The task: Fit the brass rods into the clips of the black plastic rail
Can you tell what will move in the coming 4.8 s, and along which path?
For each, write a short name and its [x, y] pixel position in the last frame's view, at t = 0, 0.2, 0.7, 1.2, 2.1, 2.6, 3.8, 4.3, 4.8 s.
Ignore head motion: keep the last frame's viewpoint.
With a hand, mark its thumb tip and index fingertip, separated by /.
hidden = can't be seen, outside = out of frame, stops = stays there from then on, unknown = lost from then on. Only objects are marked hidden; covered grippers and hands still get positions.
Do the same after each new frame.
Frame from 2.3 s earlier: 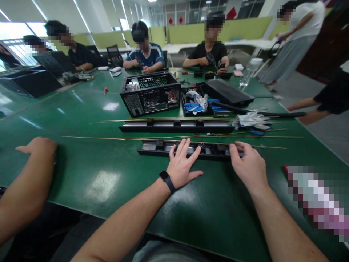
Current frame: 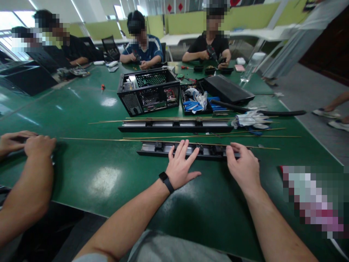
long thin brass rod: [172, 142] [173, 142] [172, 142] [172, 141] [177, 141] [177, 141] [178, 141] [184, 141] [178, 141]
right hand: [227, 146]/[228, 144] [227, 146]/[228, 144] [227, 146]/[228, 144] [228, 146]/[229, 143] [236, 145]/[236, 144] [236, 145]/[236, 143] [238, 145]/[237, 144] [244, 145]/[243, 145] [234, 146]/[233, 144]

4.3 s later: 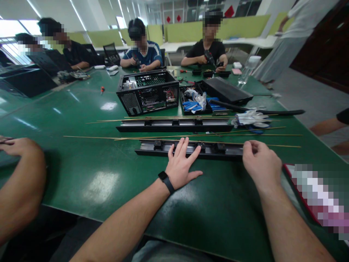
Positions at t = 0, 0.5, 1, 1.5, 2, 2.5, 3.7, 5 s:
long thin brass rod: [184, 140] [177, 141] [174, 140] [175, 140] [176, 141] [184, 141] [176, 141] [176, 141]
right hand: [246, 143]/[244, 143] [235, 144]/[234, 143] [230, 143]/[231, 142] [231, 143]/[231, 142] [234, 144]/[233, 143] [245, 143]/[244, 143] [236, 143]/[235, 143] [237, 143]/[238, 142]

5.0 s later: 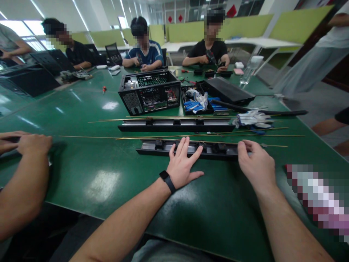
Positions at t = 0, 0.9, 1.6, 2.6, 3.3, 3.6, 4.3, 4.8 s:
long thin brass rod: [177, 140] [178, 139] [174, 139] [169, 139] [167, 139] stops
right hand: [239, 143]/[239, 142] [238, 143]/[237, 143] [234, 143]/[234, 142] [230, 144]/[231, 142] [230, 144]/[231, 142] [229, 144]/[230, 142] stops

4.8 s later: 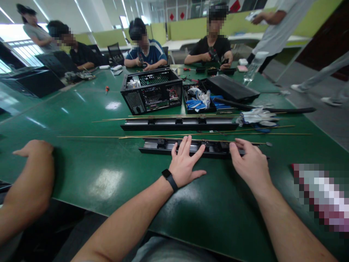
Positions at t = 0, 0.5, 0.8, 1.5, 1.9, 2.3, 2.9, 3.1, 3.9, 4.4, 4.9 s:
long thin brass rod: [167, 138] [167, 138] [167, 138] [175, 138] [178, 139] [178, 139] [173, 138] [172, 138] [182, 138] [182, 138] [175, 137]
right hand: [231, 144]/[232, 140] [231, 143]/[232, 139] [233, 143]/[232, 140] [250, 141]/[249, 142] [253, 141]/[252, 143] [249, 141]/[251, 140] [236, 142]/[237, 140] [234, 143]/[235, 140] [252, 141]/[254, 144] [251, 141]/[253, 144] [240, 142]/[240, 142]

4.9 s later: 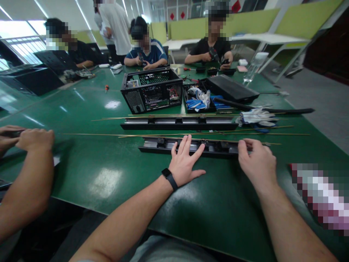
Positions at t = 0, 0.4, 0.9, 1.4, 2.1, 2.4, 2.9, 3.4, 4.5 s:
long thin brass rod: [174, 137] [170, 137] [166, 137] [164, 137] [164, 137] [164, 137] [161, 137] [158, 137] [163, 137]
right hand: [239, 142]/[240, 142] [242, 140]/[241, 141] [236, 141]/[236, 140] [232, 142]/[233, 140] [235, 141]/[235, 140] [234, 142]/[235, 140] [234, 142]/[235, 140] [235, 141]/[235, 140] [240, 142]/[238, 140]

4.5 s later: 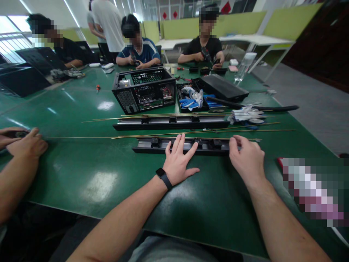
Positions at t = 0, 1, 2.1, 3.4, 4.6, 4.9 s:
long thin brass rod: [157, 137] [169, 137] stops

